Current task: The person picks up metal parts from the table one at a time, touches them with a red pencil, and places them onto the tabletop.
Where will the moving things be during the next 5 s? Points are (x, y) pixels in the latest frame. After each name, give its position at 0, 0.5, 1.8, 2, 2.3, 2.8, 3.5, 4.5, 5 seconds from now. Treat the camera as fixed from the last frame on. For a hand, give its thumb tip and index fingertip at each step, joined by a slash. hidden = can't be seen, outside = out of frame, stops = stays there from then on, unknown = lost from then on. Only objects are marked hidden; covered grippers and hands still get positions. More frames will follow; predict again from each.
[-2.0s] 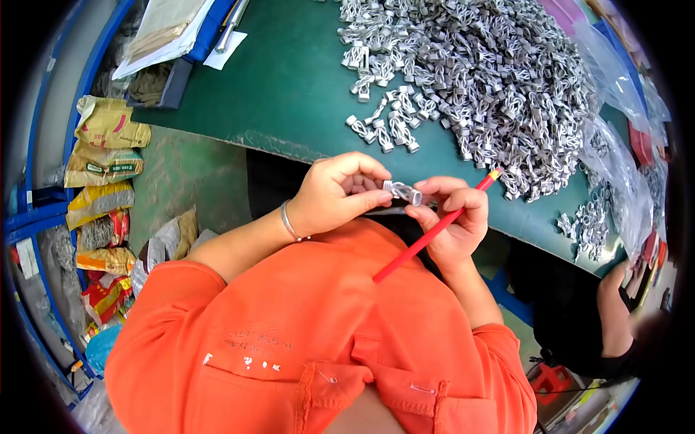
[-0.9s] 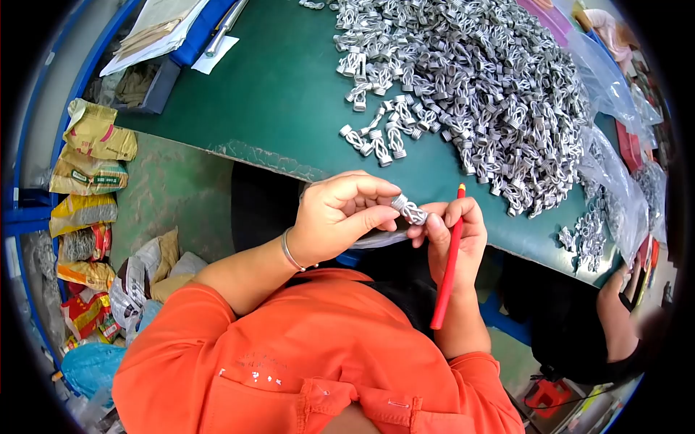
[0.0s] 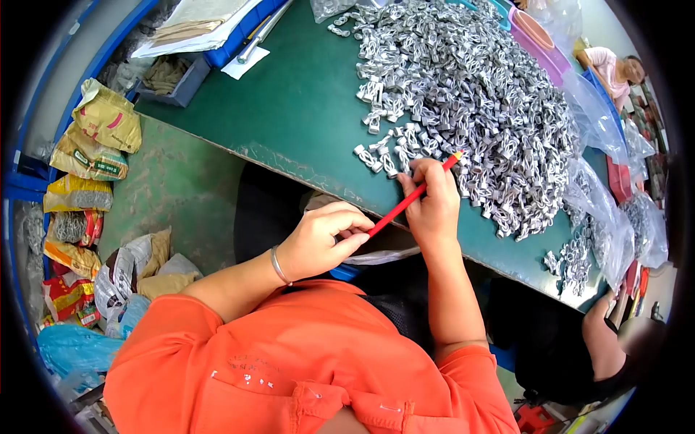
red pencil: (414, 195) (423, 236) (422, 236) (418, 244) (417, 247) (411, 227) (421, 239) (430, 234) (426, 246)
silver openwork metal part: (404, 161) (396, 191) hidden hidden hidden hidden hidden hidden hidden
silver openwork metal part: (387, 162) (387, 162) (393, 190) (392, 211) (385, 220) hidden hidden hidden hidden
silver openwork metal part: (367, 158) (367, 158) (367, 158) (367, 158) (367, 158) (374, 178) (395, 210) hidden hidden
silver openwork metal part: (380, 142) (380, 142) (380, 142) (380, 142) (380, 142) (380, 142) (380, 142) (396, 192) (391, 221)
left hand: (365, 236)/(369, 225) (372, 210)/(374, 178) (363, 213)/(368, 186) (375, 223)/(384, 193) (370, 231)/(374, 209) (365, 176)/(363, 166) (372, 212)/(374, 202) (380, 182)/(385, 177) (375, 225)/(382, 205)
right hand: (403, 178)/(418, 174) (401, 207)/(428, 210) (414, 198)/(429, 205) (403, 218)/(421, 225) (397, 228)/(419, 234) (405, 204)/(419, 210) (403, 219)/(432, 216) (425, 198)/(434, 193) (403, 229)/(426, 230)

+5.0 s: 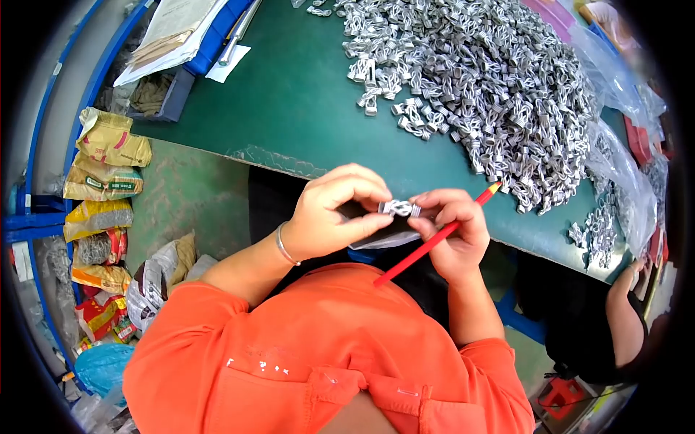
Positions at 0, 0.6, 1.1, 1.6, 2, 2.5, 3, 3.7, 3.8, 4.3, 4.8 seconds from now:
red pencil: (438, 234) (415, 178) (443, 208) (455, 249) (434, 252) (438, 228) (436, 206) (435, 188) (437, 187) (442, 215) (465, 242)
silver openwork metal part: hidden hidden (429, 172) (416, 207) (409, 223) hidden hidden hidden hidden hidden hidden
silver openwork metal part: hidden hidden hidden (435, 177) (435, 177) (435, 177) hidden hidden hidden (417, 177) (411, 201)
left hand: (381, 217)/(385, 196) (388, 150)/(399, 116) (374, 166)/(380, 155) (397, 223)/(403, 193) (392, 233)/(400, 213) (381, 232)/(388, 222) (392, 188)/(402, 140) (389, 154)/(398, 139) (402, 170)/(407, 147) (403, 188)/(402, 169) (390, 204)/(393, 188)
right hand: (412, 218)/(436, 218) (411, 163)/(410, 145) (432, 187)/(442, 182) (440, 204)/(451, 203) (418, 232)/(442, 228) (429, 204)/(439, 207) (428, 191)/(443, 179) (431, 171)/(433, 161) (434, 168)/(440, 161) (432, 181)/(442, 178) (452, 188)/(449, 186)

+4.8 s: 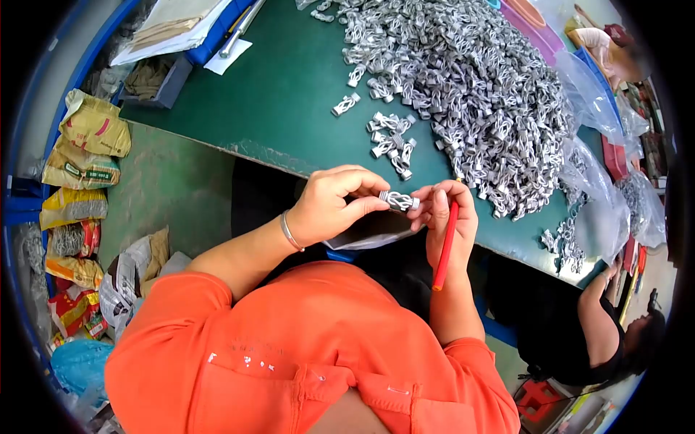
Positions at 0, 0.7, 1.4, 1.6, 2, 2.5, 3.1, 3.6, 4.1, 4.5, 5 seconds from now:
red pencil: (447, 239) (425, 249) (430, 220) (452, 238) (425, 245) (431, 228) (430, 206) (439, 208) (454, 256) (456, 255) (445, 235)
silver openwork metal part: (399, 201) (396, 215) (375, 216) (376, 218) hidden hidden hidden hidden hidden hidden hidden
silver openwork metal part: (401, 165) (401, 165) (411, 173) (415, 187) (392, 208) (373, 219) (376, 218) (384, 205) (388, 197) (392, 205) (398, 191)
silver openwork metal part: (407, 151) (407, 151) (407, 151) (407, 151) (407, 151) (407, 151) (420, 163) (417, 172) (411, 170) stops
left hand: (379, 202)/(383, 187) (380, 220)/(381, 204) (359, 223)/(360, 206) (361, 224)/(363, 207) (374, 216)/(381, 192) (359, 224)/(365, 210) (359, 226)/(362, 208) (368, 218)/(370, 201) (372, 215)/(372, 195) (376, 222)/(375, 205) (383, 210)/(383, 198)
right hand: (438, 190)/(434, 189) (402, 229)/(434, 229) (427, 182)/(438, 190) (435, 192)/(448, 200) (406, 217)/(426, 221) (419, 198)/(437, 203) (424, 181)/(436, 183) (433, 174)/(444, 180) (415, 219)/(416, 218) (411, 215)/(411, 217) (407, 193)/(413, 184)

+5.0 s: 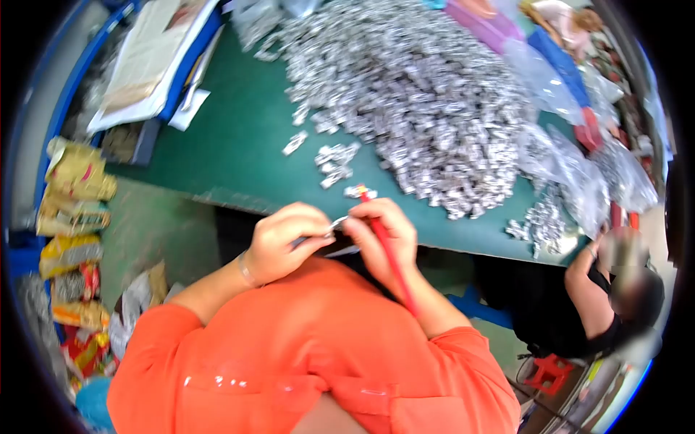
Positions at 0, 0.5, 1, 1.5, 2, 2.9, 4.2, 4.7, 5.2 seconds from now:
red pencil: (389, 252) (519, 206) (375, 229) (374, 228) (389, 235) (373, 211) (385, 232) (359, 204) (392, 227)
silver openwork metal part: (359, 192) (359, 192) (356, 194) (338, 209) (338, 214) hidden hidden hidden hidden
silver openwork metal part: (332, 178) (332, 178) (332, 178) (332, 178) (332, 178) (334, 184) (333, 210) (303, 186) (303, 186)
silver openwork metal part: hidden hidden hidden hidden hidden (330, 171) (330, 171) (332, 170) (333, 208)
left hand: (329, 239)/(325, 230) (311, 191)/(313, 184) (317, 202)/(319, 188) (320, 216)/(324, 200) (319, 224)/(320, 209) (318, 218)/(319, 200) (319, 221)/(317, 206) (298, 193)/(294, 182) (320, 226)/(319, 200)
right hand: (351, 220)/(354, 213) (523, 168)/(532, 169) (368, 205)/(365, 196) (344, 220)/(355, 205) (350, 220)/(372, 201) (345, 184)/(358, 179) (348, 219)/(372, 198) (348, 181)/(353, 174) (353, 196)/(368, 197)

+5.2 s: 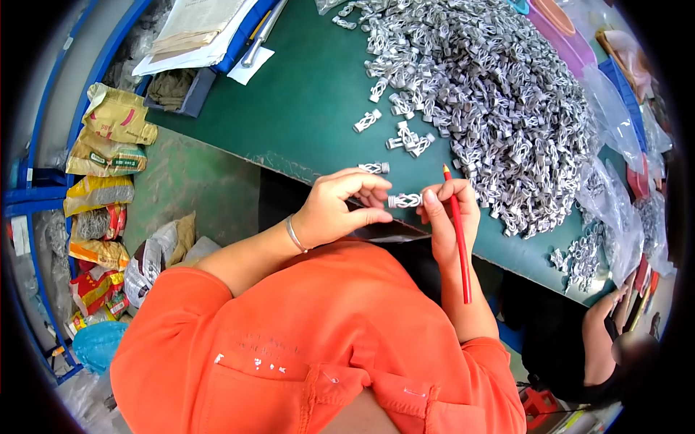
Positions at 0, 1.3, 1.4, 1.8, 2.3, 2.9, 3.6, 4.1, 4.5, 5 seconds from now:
red pencil: (458, 234) (425, 184) (420, 181) (465, 224) (453, 241) (437, 193) (450, 240) (451, 247) (455, 233) (451, 239)
silver openwork metal part: (401, 142) (401, 142) (400, 143) (399, 189) (402, 203) hidden hidden hidden hidden hidden
silver openwork metal part: (422, 145) (422, 145) (422, 145) (422, 145) (422, 145) (430, 148) (397, 206) hidden hidden hidden
silver openwork metal part: (367, 120) (367, 120) (367, 120) (367, 120) (367, 120) (367, 120) (367, 120) (367, 120) (396, 169) (405, 202)
left hand: (384, 216)/(388, 188) (370, 245)/(384, 227) (375, 239)/(385, 224) (383, 197)/(388, 173) (382, 212)/(386, 193) (371, 231)/(380, 214) (383, 214)/(386, 198) (364, 141)/(368, 131) (376, 156)/(385, 158) (385, 208)/(389, 196)
right hand: (426, 192)/(440, 196) (413, 155)/(424, 147) (412, 151)/(422, 146) (419, 192)/(435, 190) (417, 213)/(448, 205) (432, 155)/(442, 156) (413, 213)/(440, 209) (417, 215)/(435, 220) (436, 188)/(444, 189) (417, 211)/(444, 204)

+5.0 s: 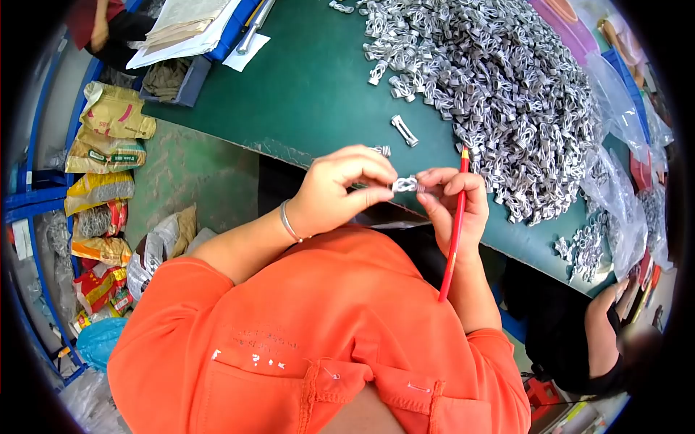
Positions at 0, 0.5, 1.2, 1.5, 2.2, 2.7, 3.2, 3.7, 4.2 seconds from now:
red pencil: (455, 225) (425, 173) (450, 216) (462, 214) (645, 140) (452, 103) (429, 148) (392, 96) (381, 49)
silver slotted metal part: (404, 130) (407, 125) (404, 172) (410, 170) hidden hidden hidden hidden hidden
left hand: (386, 193)/(390, 179) (371, 201)/(378, 191) (384, 184)/(388, 168) (383, 176)/(388, 176) (365, 143)/(370, 139) (387, 159)/(387, 147) (382, 157)/(383, 145) (387, 168)/(379, 125) (391, 165)/(367, 95)
right hand: (419, 196)/(448, 188) (418, 142)/(425, 138) (416, 181)/(441, 178) (425, 172)/(451, 171) (651, 115)/(657, 124) (436, 77)/(437, 65) (407, 123)/(404, 112) (377, 78)/(381, 56) (360, 39)/(364, 19)

